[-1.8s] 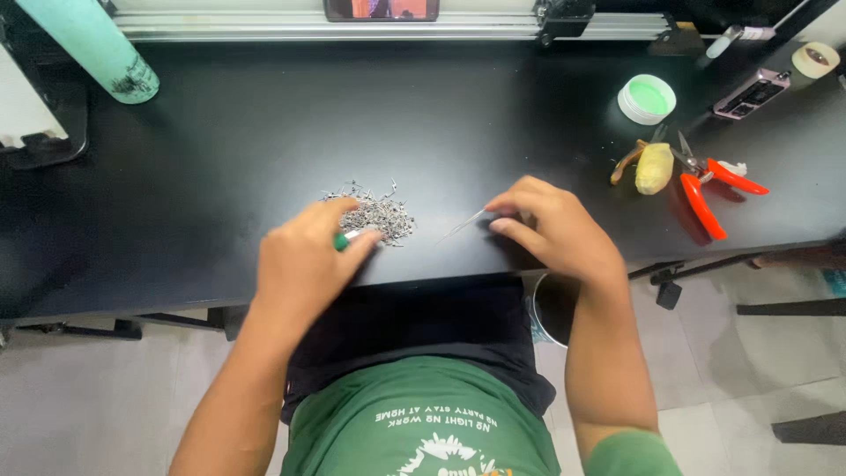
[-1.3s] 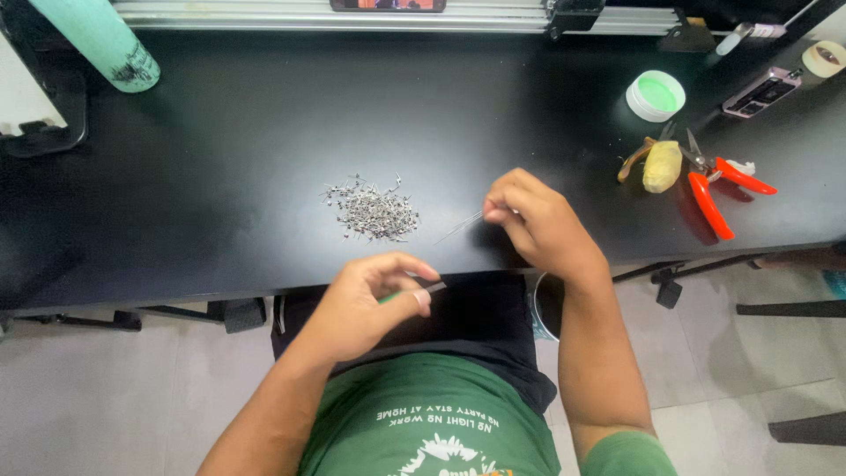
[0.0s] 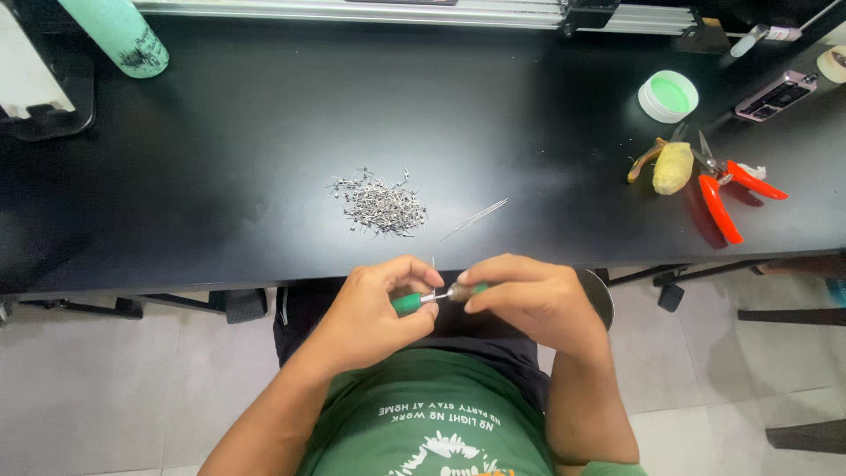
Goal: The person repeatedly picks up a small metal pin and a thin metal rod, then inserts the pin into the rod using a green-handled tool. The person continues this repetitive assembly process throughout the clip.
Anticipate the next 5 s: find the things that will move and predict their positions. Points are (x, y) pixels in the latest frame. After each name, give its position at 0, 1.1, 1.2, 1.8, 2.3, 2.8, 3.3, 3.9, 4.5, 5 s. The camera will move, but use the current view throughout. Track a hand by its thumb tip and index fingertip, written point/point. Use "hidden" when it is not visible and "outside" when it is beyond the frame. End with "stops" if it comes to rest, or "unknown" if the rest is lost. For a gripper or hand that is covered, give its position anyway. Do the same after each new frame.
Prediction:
green-handled tool with thin metal shaft: (415, 303) (428, 309) (425, 306) (428, 310) (360, 225) (425, 297) (429, 313) (419, 301) (429, 306) (428, 306)
green winding tool with round metal head: (465, 291) (461, 307) (464, 303) (460, 308) (469, 297) (479, 286) (489, 274) (466, 289) (459, 299) (461, 304)
thin metal wire: (434, 271) (442, 319) (445, 308) (448, 307) hidden hidden hidden hidden hidden hidden
thin metal wire: hidden hidden hidden hidden hidden hidden (459, 296) (437, 282) (440, 309) (442, 314)
left hand: (431, 309)/(435, 287) (426, 312)/(436, 307) (431, 313)/(454, 279) (433, 311)/(459, 266) (386, 222)/(370, 189) (436, 302)/(449, 278) (442, 321)/(462, 299) (436, 308)/(441, 283) (427, 309)/(440, 297) (428, 306)/(440, 300)
right hand: (477, 296)/(472, 311) (464, 325)/(456, 306) (467, 303)/(460, 294) (466, 288)/(463, 327) (513, 209)/(504, 197) (489, 219)/(494, 226) (472, 270)/(471, 274) (481, 293)/(474, 299) (464, 288)/(459, 285) (465, 316)/(453, 303)

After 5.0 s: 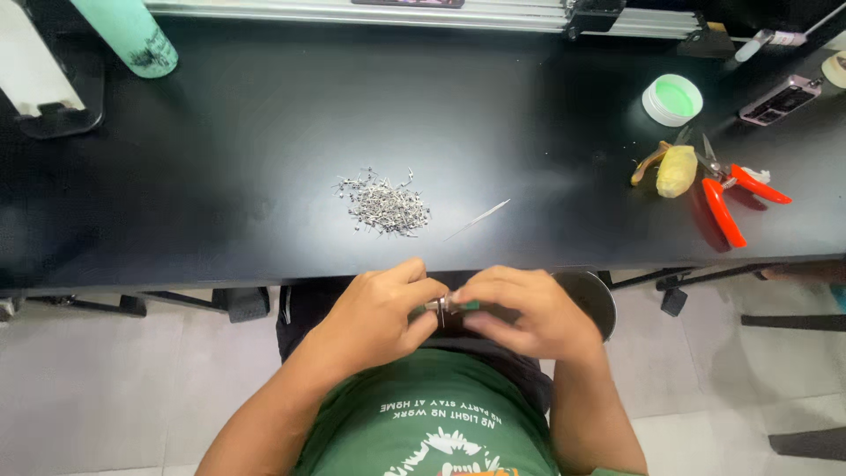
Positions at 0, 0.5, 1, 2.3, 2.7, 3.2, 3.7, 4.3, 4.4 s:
green-handled tool with thin metal shaft: (428, 305) (426, 303) (414, 274) (431, 314) (422, 293) (422, 307) stops
green winding tool with round metal head: (461, 304) (463, 298) (526, 243) hidden (483, 283) (464, 303) (461, 307) (461, 304) (462, 299)
thin metal wire: hidden hidden hidden (458, 310) (434, 256) (446, 303) (443, 320) (448, 305) (443, 308)
left hand: (429, 306)/(441, 300) (431, 304)/(458, 261) (427, 291)/(428, 206) (448, 322)/(464, 309) (438, 302)/(440, 280) (438, 315)/(446, 293) (429, 313)/(440, 305) (432, 316)/(451, 294) (428, 311)/(434, 307)
right hand: (465, 316)/(453, 303) (467, 297)/(459, 297) (509, 259)/(505, 220) (463, 295)/(467, 296) (482, 291)/(475, 275) (481, 302)/(469, 315) (466, 314)/(458, 303) (467, 280)/(482, 326) (468, 299)/(464, 292)

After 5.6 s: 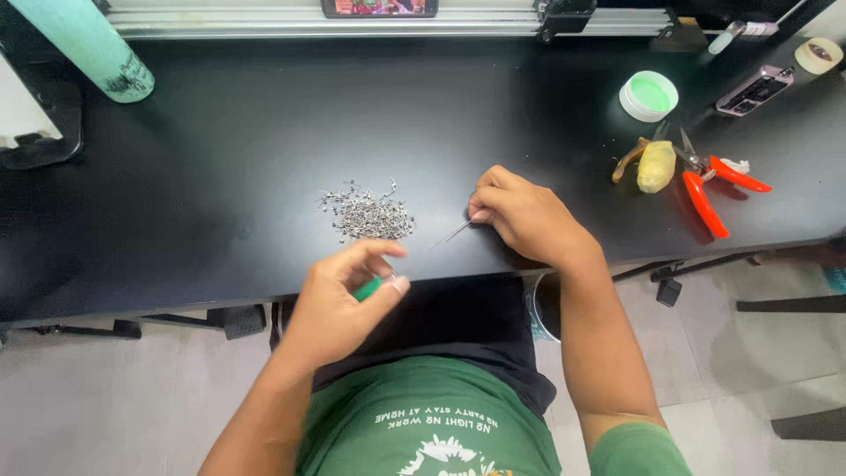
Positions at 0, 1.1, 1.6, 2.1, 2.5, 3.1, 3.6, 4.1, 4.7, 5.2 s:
green-handled tool with thin metal shaft: (371, 288) (406, 305) (409, 318) (418, 312) (416, 312) (415, 319) (377, 268) (373, 288) (416, 304) (419, 328)
green winding tool with round metal head: hidden (467, 288) (446, 313) (445, 308) (445, 308) (448, 316) (520, 226) hidden hidden (487, 283)
thin metal wire: hidden (418, 265) (438, 338) (427, 324) (427, 320) (435, 318) hidden hidden hidden hidden
left hand: (404, 286)/(404, 252) (425, 314)/(425, 288) (425, 327)/(429, 302) (416, 315)/(418, 311) (413, 314)/(422, 310) (418, 322)/(442, 274) (402, 273)/(391, 208) (402, 284)/(405, 242) (422, 307)/(435, 282) (438, 335)/(455, 317)
right hand: (470, 215)/(484, 218) (468, 297)/(459, 278) (456, 318)/(449, 320) (450, 322)/(438, 297) (447, 322)/(438, 303) (455, 293)/(466, 335) (504, 238)/(493, 209) (464, 216)/(475, 219) (478, 213)/(484, 222) (450, 301)/(458, 298)

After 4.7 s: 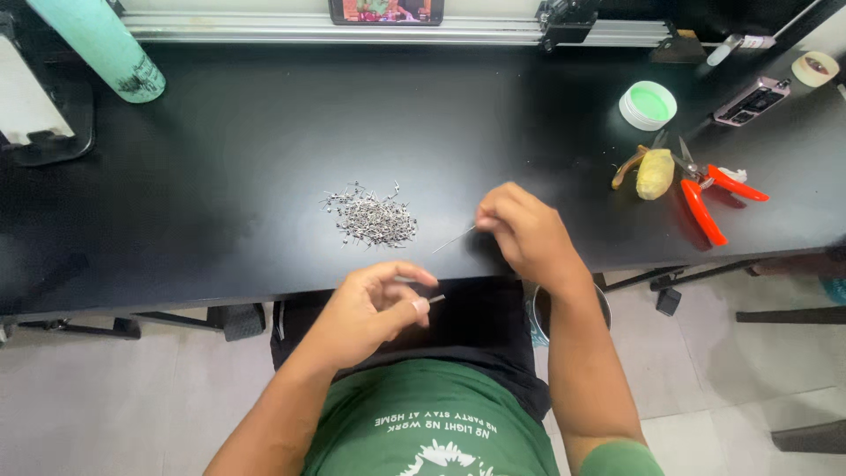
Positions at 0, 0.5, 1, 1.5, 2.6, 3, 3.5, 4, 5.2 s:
green-handled tool with thin metal shaft: (416, 304) (418, 327) (408, 307) (416, 317) (415, 316) (412, 311) (351, 242) (412, 299) (408, 313)
green winding tool with round metal head: hidden (486, 284) (466, 295) (450, 313) (449, 311) (457, 304) hidden hidden (444, 306)
thin metal wire: hidden (447, 319) (425, 288) (434, 290) (431, 321) (430, 306) hidden hidden hidden
left hand: (422, 307)/(435, 282) (437, 335)/(454, 317) (427, 316)/(426, 287) (430, 328)/(422, 298) (415, 320)/(426, 315) (419, 322)/(433, 255) (387, 240)/(365, 205) (424, 302)/(436, 279) (424, 320)/(431, 295)
right hand: (478, 216)/(484, 225) (450, 301)/(458, 299) (464, 303)/(459, 290) (457, 296)/(473, 326) (450, 317)/(441, 308) (466, 310)/(454, 294) (471, 230)/(469, 220) (471, 232)/(479, 243) (459, 310)/(457, 324)

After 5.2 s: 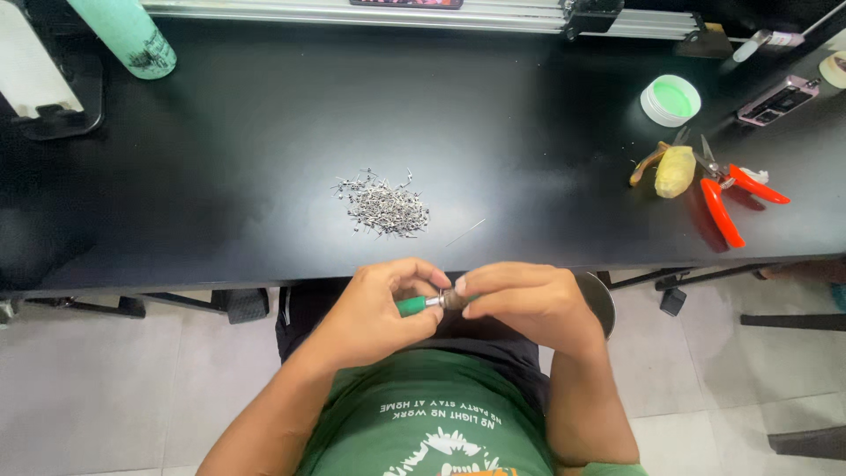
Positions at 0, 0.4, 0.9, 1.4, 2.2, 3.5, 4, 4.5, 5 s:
green-handled tool with thin metal shaft: (418, 304) (425, 309) (424, 305) (423, 310) (348, 231) (433, 323) (423, 302) (426, 316) (427, 314)
green winding tool with round metal head: (456, 299) (459, 305) (458, 299) (460, 306) hidden hidden (481, 300) (467, 313) (463, 312)
thin metal wire: (440, 291) (443, 306) (440, 311) (440, 313) hidden hidden hidden hidden hidden
thin metal wire: (464, 234) (464, 234) (464, 234) (464, 234) (482, 229) (461, 321) (435, 268) (451, 339) (447, 295)
left hand: (434, 313)/(442, 287) (431, 317)/(445, 294) (424, 309)/(434, 304) (425, 314)/(436, 309) (378, 224)/(363, 200) (452, 332)/(467, 316) (441, 315)/(440, 291) (440, 332)/(441, 298) (433, 316)/(457, 278)
right hand: (471, 304)/(469, 318) (470, 279)/(478, 320) (468, 289)/(460, 289) (461, 315)/(454, 304) (497, 227)/(489, 220) (465, 299)/(470, 306) (483, 309)/(474, 294) (472, 316)/(470, 313) (471, 308)/(463, 306)

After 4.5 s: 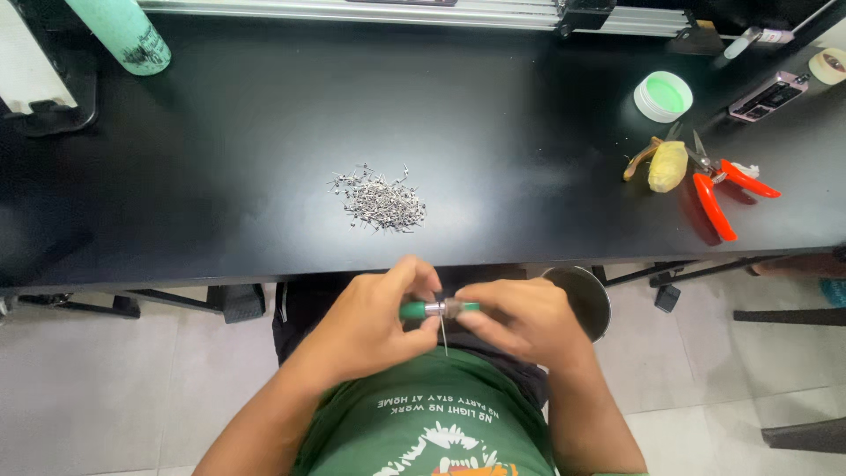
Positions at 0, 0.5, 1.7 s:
green-handled tool with thin metal shaft: (419, 311) (420, 310) (408, 295)
green winding tool with round metal head: (460, 308) (456, 307) (479, 285)
thin metal wire: (444, 333) (439, 290) (426, 288)
left hand: (433, 327)/(433, 294) (426, 311)/(450, 273) (422, 319)/(432, 241)
right hand: (464, 310)/(463, 308) (464, 302)/(456, 301) (491, 285)/(479, 270)

